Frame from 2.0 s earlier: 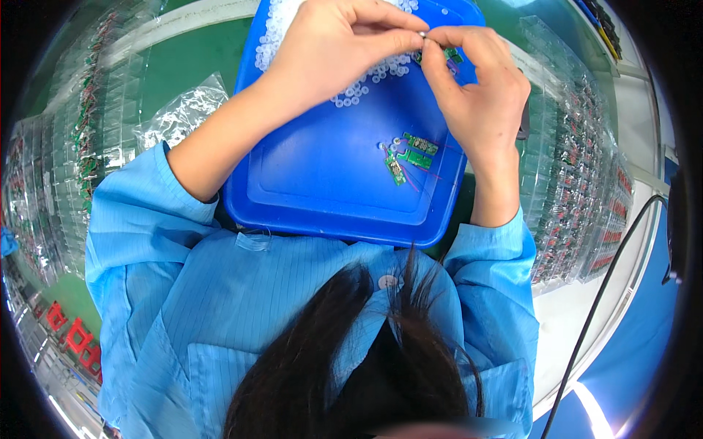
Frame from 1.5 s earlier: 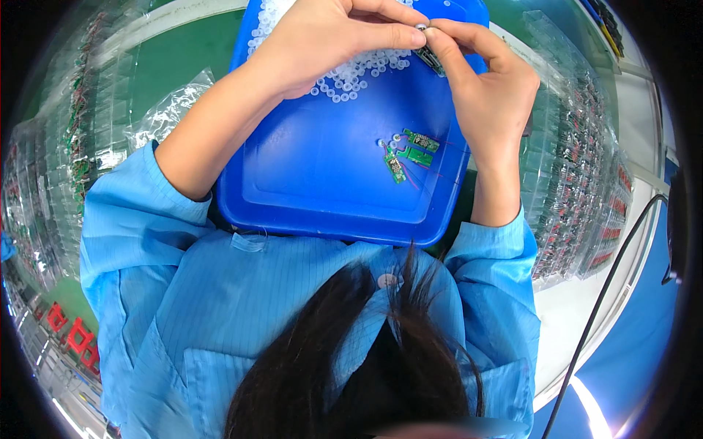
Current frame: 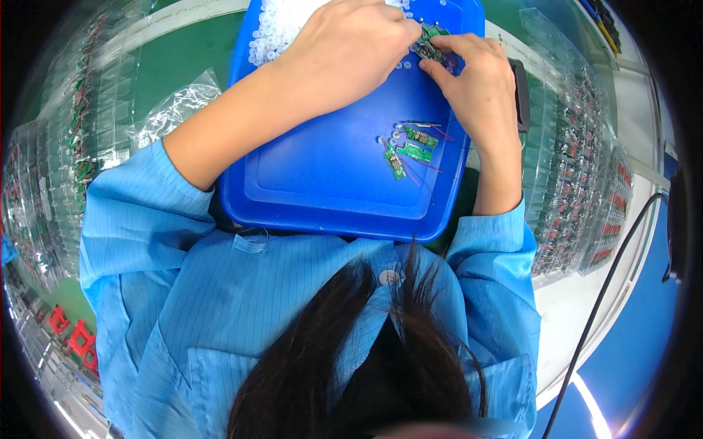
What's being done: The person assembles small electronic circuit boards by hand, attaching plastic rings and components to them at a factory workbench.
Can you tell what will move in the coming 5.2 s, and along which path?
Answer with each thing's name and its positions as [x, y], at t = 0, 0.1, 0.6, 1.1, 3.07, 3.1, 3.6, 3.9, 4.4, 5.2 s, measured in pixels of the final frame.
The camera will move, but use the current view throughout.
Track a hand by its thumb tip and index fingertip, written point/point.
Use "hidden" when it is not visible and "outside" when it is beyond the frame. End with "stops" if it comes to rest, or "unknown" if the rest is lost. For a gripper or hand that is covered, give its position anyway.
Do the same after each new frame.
small green circuit board with wires: [431, 44] [429, 37] [436, 38] [427, 39] [455, 57] [455, 58] [434, 53] [438, 70] [433, 116] [433, 116]
small green circuit board with wires: hidden hidden hidden hidden hidden hidden hidden [441, 35] [441, 35] [442, 53]
left hand: [398, 54]/[396, 47] [403, 45]/[400, 38] [405, 33]/[405, 40] [412, 27]/[413, 33] [404, 39]/[410, 32] [402, 39]/[408, 32] [408, 46]/[413, 36] [418, 60]/[417, 64] [409, 67]/[401, 63] [410, 28]/[416, 31]
right hand: [429, 60]/[437, 39] [428, 59]/[438, 43] [457, 35]/[465, 31] [427, 37]/[425, 35] [427, 44]/[434, 34] [427, 43]/[434, 33] [424, 44]/[432, 38] [423, 65]/[430, 62] [437, 84]/[438, 78] [450, 31]/[423, 37]

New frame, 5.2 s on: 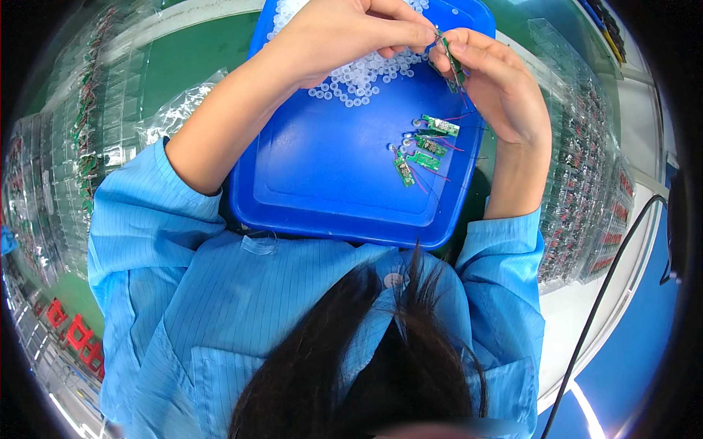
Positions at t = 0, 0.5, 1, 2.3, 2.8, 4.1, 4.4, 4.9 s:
small green circuit board with wires: [453, 64] [443, 65] [457, 45] [465, 60] [464, 59] [450, 70] [439, 136] [433, 134]
left hand: [421, 36]/[427, 40] [422, 45]/[422, 46] [414, 37]/[428, 34] [418, 42]/[425, 30] [423, 38]/[426, 27] [432, 57]/[424, 48] [414, 78]/[415, 73] [410, 67]/[420, 55]
right hand: [460, 41]/[433, 46] [434, 45]/[430, 47] [457, 38]/[455, 39] [443, 43]/[448, 36] [443, 44]/[451, 40] [448, 62]/[459, 54] [430, 134]/[431, 124] [449, 35]/[456, 30]

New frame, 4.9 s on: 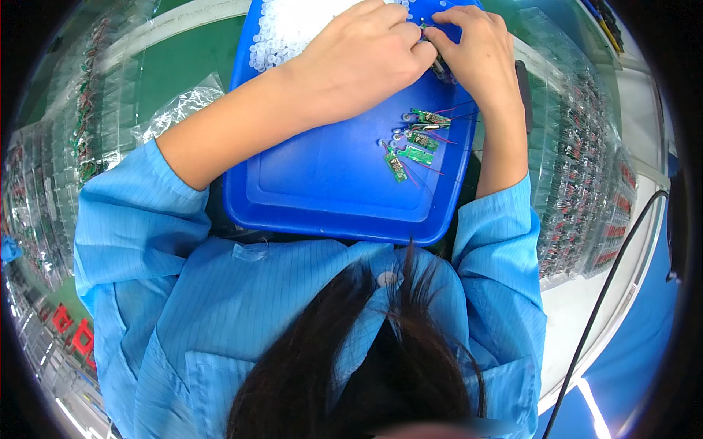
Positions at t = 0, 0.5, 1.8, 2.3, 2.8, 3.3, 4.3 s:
small green circuit board with wires: [431, 35] [453, 44] [443, 43] [453, 52] [455, 50] [438, 43] [428, 124]
left hand: [401, 62]/[410, 49] [401, 27]/[401, 22] [402, 27]/[414, 22] [408, 35]/[416, 25] [411, 31]/[414, 27] [411, 38]/[419, 33] [402, 58]/[390, 55]
right hand: [441, 29]/[447, 24] [455, 25]/[445, 16] [438, 37]/[441, 33] [431, 33]/[437, 28] [430, 35]/[436, 27] [428, 36]/[436, 26] [435, 34]/[443, 23]

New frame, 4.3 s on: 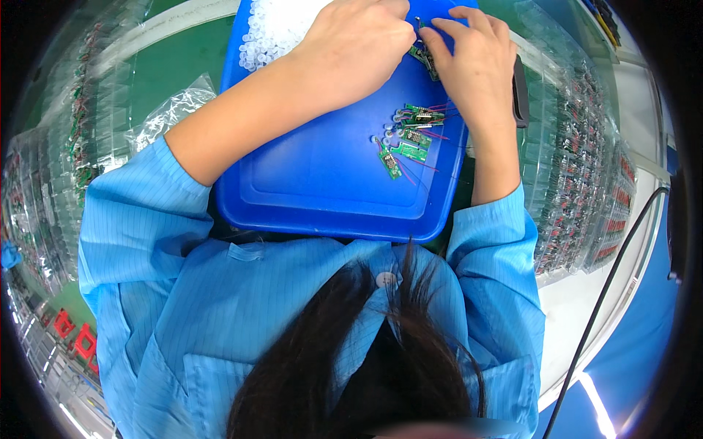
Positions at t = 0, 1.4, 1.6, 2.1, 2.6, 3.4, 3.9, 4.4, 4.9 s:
small green circuit board with wires: [424, 44] [447, 53] [445, 48] [432, 44] [450, 55] [435, 41] [446, 41] [428, 129] [429, 129]
left hand: [394, 54]/[383, 51] [405, 38]/[407, 38] [398, 31]/[408, 25] [400, 33]/[412, 24] [390, 38]/[418, 27] [402, 34]/[411, 26] [417, 37]/[420, 22] [378, 69]/[375, 64] [397, 46]/[405, 36]
right hand: [428, 29]/[436, 17] [433, 35]/[437, 33] [431, 37]/[436, 36] [423, 31]/[428, 28] [448, 44]/[459, 48] [423, 31]/[432, 22] [434, 33]/[444, 28] [422, 105]/[429, 96] [433, 57]/[448, 45]

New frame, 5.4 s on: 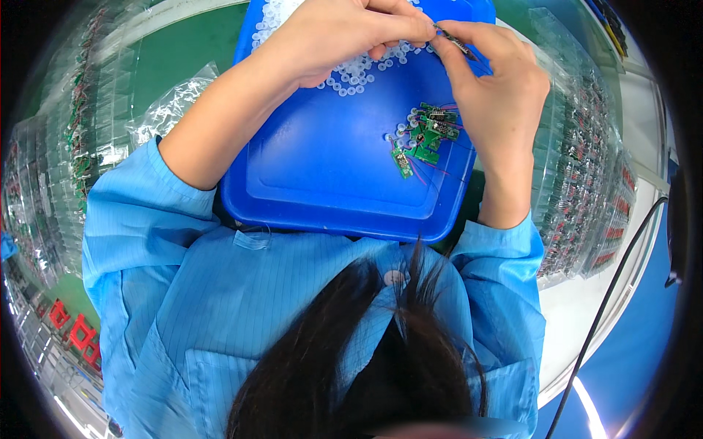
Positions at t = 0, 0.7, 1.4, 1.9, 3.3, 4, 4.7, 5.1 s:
small green circuit board with wires: [456, 44] [460, 45] [462, 61] [450, 50] [452, 42] [452, 83] [440, 122] [440, 122]
left hand: [422, 33]/[423, 43] [421, 34]/[430, 30] [420, 39]/[430, 30] [420, 42]/[426, 37] [424, 34]/[432, 31] [411, 33]/[415, 21] [391, 83]/[388, 68] [405, 55]/[418, 40]
right hand: [442, 38]/[453, 22] [459, 33]/[460, 33] [445, 45]/[447, 41] [444, 44]/[447, 40] [446, 45]/[449, 32] [450, 95]/[454, 82] [441, 47]/[444, 33] [435, 47]/[437, 37]

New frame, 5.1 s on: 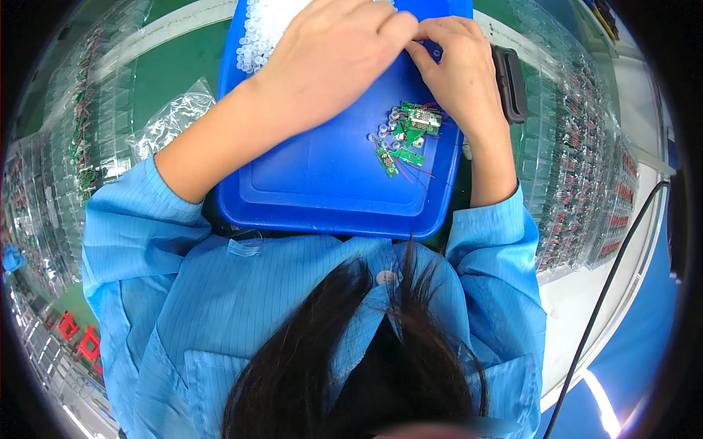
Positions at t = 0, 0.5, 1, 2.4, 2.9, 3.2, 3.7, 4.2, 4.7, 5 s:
small green circuit board with wires: [417, 42] [424, 38] [432, 33] [425, 38] [424, 34] [424, 35] [426, 55] hidden hidden hidden
bunch of green circuit boards: [409, 136] [409, 136] [409, 136] [409, 136] [409, 136] [409, 136] [409, 136] [408, 134] [409, 162] [397, 169]
left hand: [381, 54]/[392, 37] [393, 19]/[396, 39] [394, 17]/[397, 25] [398, 38]/[405, 25] [400, 30]/[402, 21] [409, 30]/[415, 21] [409, 68]/[420, 62] [390, 139]/[446, 75] [379, 151]/[420, 123] [366, 156]/[403, 132]
right hand: [415, 43]/[416, 33] [421, 21]/[424, 10] [416, 35]/[417, 18] [420, 40]/[424, 35] [421, 32]/[426, 24] [419, 35]/[428, 23] [424, 66]/[431, 62] [429, 126]/[430, 94] [455, 139]/[461, 123] [443, 125]/[441, 112]

